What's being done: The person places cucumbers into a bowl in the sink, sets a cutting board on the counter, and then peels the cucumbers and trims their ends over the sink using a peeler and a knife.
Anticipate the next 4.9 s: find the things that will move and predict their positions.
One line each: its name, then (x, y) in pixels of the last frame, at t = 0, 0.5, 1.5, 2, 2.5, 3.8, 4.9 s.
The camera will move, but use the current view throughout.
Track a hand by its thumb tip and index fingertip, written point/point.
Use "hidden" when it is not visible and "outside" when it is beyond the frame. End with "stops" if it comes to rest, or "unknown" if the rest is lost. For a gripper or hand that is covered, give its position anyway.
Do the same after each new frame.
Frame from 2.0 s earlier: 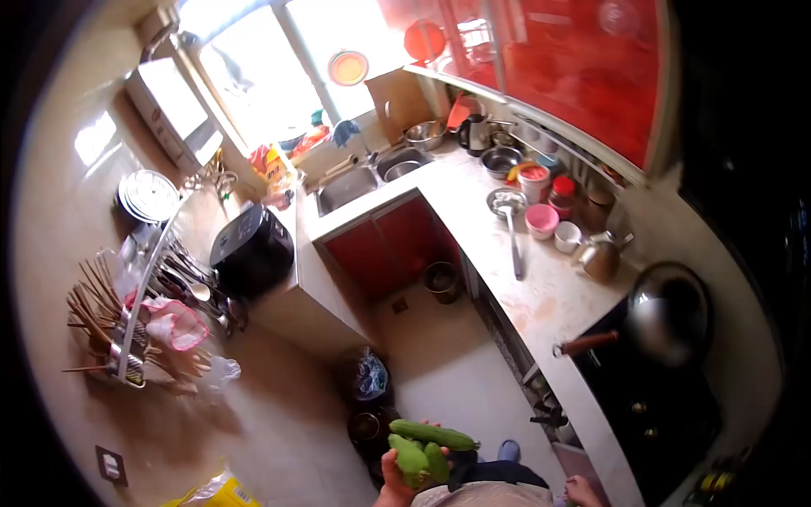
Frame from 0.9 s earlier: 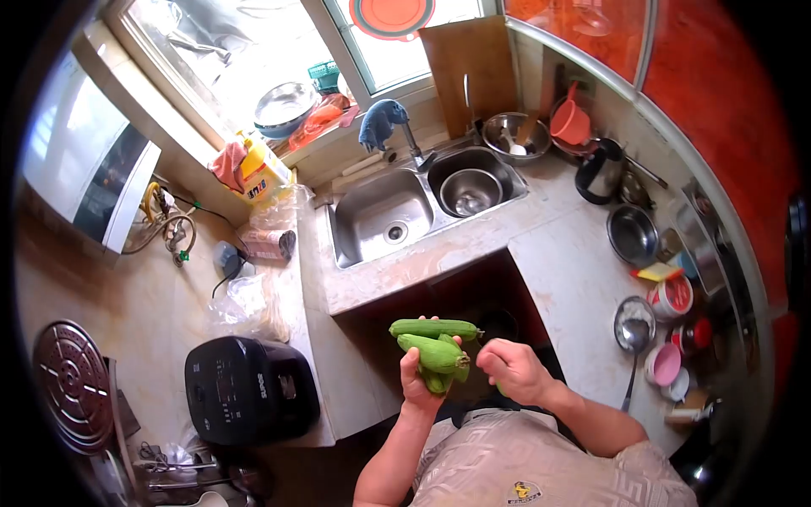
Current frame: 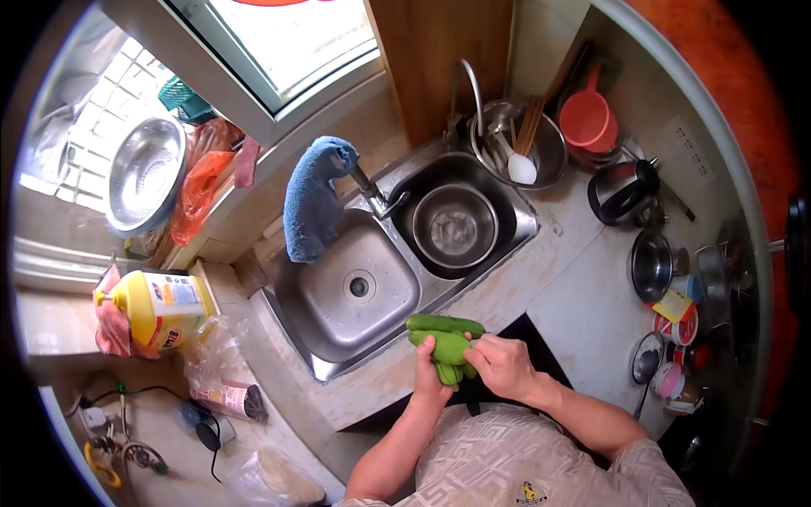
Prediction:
long green cucumber: (445, 326) (433, 310) (459, 340) (474, 354) (452, 331) (459, 229) (459, 229)
bunch of short green cucumbers: (447, 355) (431, 340) (424, 374) (440, 385) (415, 363) (435, 252) (420, 284)
small green vegetable piece: (520, 430) (469, 350) (531, 379) (545, 385) (523, 382) hidden hidden
left hand: (433, 337)/(451, 321) (407, 313)/(442, 308) (452, 340)/(483, 323) (462, 349)/(496, 334) (445, 330)/(478, 317) (429, 222)/(454, 226) (403, 255)/(405, 247)
right hand: (470, 352)/(483, 355) (457, 321)/(460, 340) (531, 352)/(521, 364) (542, 362)/(537, 374) (526, 355)/(521, 365) (516, 310)/(519, 315) (451, 188)/(448, 202)

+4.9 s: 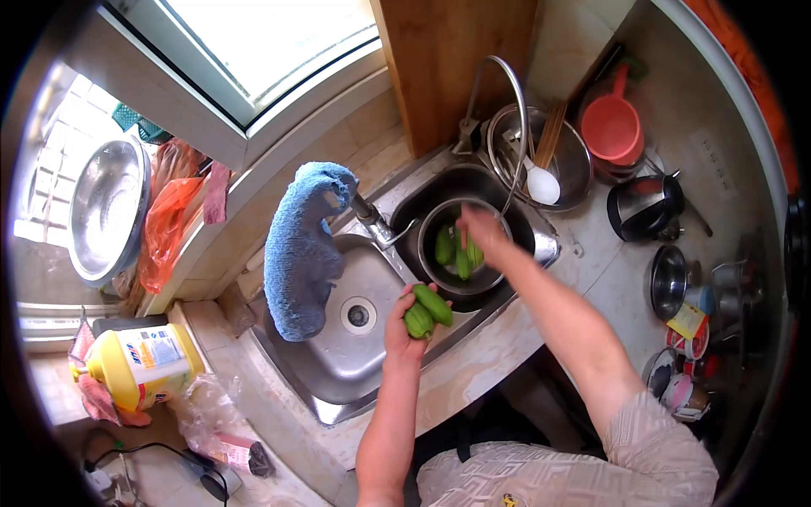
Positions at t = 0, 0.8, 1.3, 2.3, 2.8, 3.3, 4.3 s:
bunch of short green cucumbers: (426, 312) (408, 328) (438, 312) (452, 244) stops
short green cucumber: (418, 321) (417, 355) (451, 326) (530, 385) (500, 371) (515, 390) (485, 258)
left hand: (413, 296)/(413, 284) (407, 335)/(398, 308) (438, 299)/(446, 294) (508, 382)/(504, 375) (498, 373)/(484, 355) (513, 387)/(506, 378) (483, 289)/(467, 268)
right hand: (465, 208)/(460, 225) (452, 351)/(455, 368) (481, 347)/(478, 358) (543, 360)/(538, 365) (529, 354)/(525, 370) (516, 383)/(515, 385) (515, 375)/(513, 378)

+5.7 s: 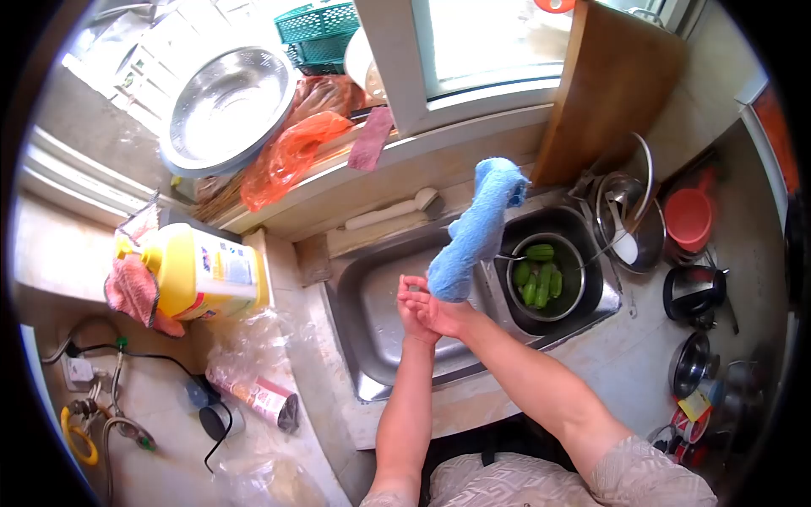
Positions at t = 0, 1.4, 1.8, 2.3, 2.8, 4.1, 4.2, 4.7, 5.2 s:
wooden cutting board: (606, 91) (606, 91) (606, 91) (606, 91) (616, 91) (668, 68) (734, 74) (656, 270) (589, 382)
left hand: (404, 284)/(425, 275) (430, 355)/(414, 345) (426, 356)/(412, 341) (631, 286)/(634, 255) (677, 50)/(662, 22) unknown
right hand: (428, 276)/(412, 282) (467, 326)/(473, 311) (476, 365)/(478, 343) (494, 389)/(485, 370) (533, 430)/(533, 416) (596, 457)/(609, 439) (592, 456)/(607, 435) (605, 448)/(564, 434) (616, 461)/(598, 453)

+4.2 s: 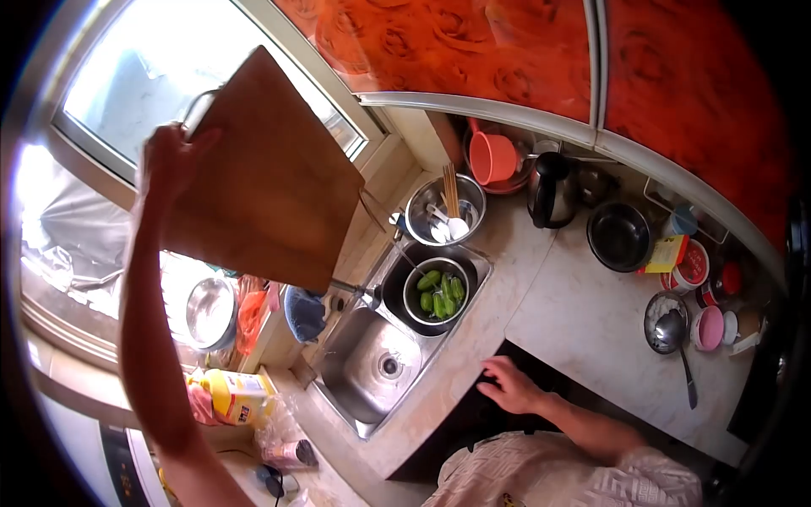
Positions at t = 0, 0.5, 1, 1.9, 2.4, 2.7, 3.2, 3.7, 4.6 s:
wooden cutting board: (260, 177) (349, 265) (509, 333) (641, 331) (583, 329) (531, 320) (534, 322) (560, 329) (560, 336)
left hand: (216, 131)/(184, 147) (253, 185)/(224, 199) (468, 309)/(458, 307) (581, 326)/(580, 302) (405, 365)/(392, 352) (366, 376)/(356, 364) (377, 301)/(372, 290) (350, 330)/(356, 335) (380, 306)/(383, 311)
right hand: (482, 388)/(483, 365) (466, 375)/(432, 381) (600, 376)/(585, 381) (590, 426)/(610, 396) (527, 403)/(560, 366) (485, 376)/(477, 348) (474, 366)/(466, 345) (580, 378)/(576, 391) (587, 380)/(575, 385)

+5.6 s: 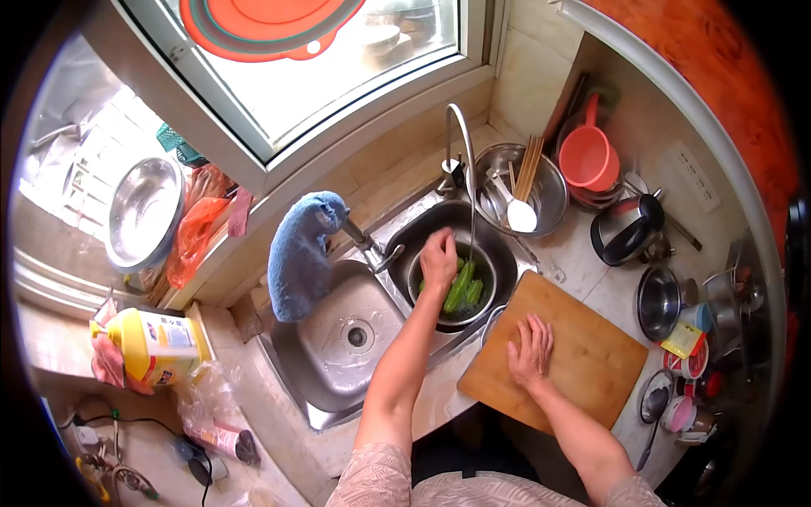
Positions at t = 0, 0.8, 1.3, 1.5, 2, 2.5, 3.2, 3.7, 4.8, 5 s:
long green cucumber: (459, 285) (459, 285) (459, 285) (459, 285) (470, 275) (455, 275) (450, 261) (347, 360) (330, 399) (348, 401)
left hand: (451, 236)/(448, 231) (455, 203)/(453, 190) (454, 203)/(454, 193) (454, 197)/(451, 189) (475, 286)/(463, 252) (452, 266)/(447, 264) (462, 264)/(455, 254) (333, 351)/(350, 346) (330, 392)/(335, 389) (347, 395)/(350, 392)

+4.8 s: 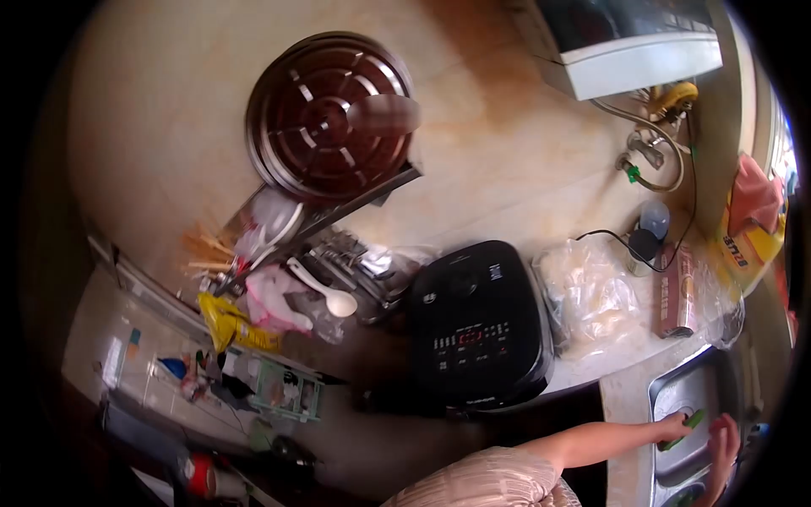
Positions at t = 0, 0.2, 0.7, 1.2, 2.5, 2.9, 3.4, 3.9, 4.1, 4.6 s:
long green cucumber: (683, 428) (673, 443) (664, 432) (651, 418) (697, 421) (692, 422) (700, 432) (684, 435) (677, 442) (684, 419)
metal peeler: hidden hidden hidden (328, 253) hidden (695, 445) (700, 436) (691, 439) (691, 445) (701, 444)
left hand: (689, 431)/(683, 429) (679, 443)/(675, 440) (653, 465)/(650, 464) (634, 465)/(632, 466) (693, 410)/(686, 428) (696, 408)/(691, 429) (703, 421)/(695, 439) (692, 424)/(682, 441) (686, 431)/(675, 446) (692, 408)/(687, 426)
right hand: (722, 432)/(724, 417) (719, 391)/(715, 387) (334, 299)/(346, 295) (330, 263)/(336, 260) (682, 463)/(687, 453) (705, 445)/(700, 445) (702, 435)/(697, 440) (695, 438)/(688, 443) (695, 442)/(689, 448) (702, 442)/(698, 447)

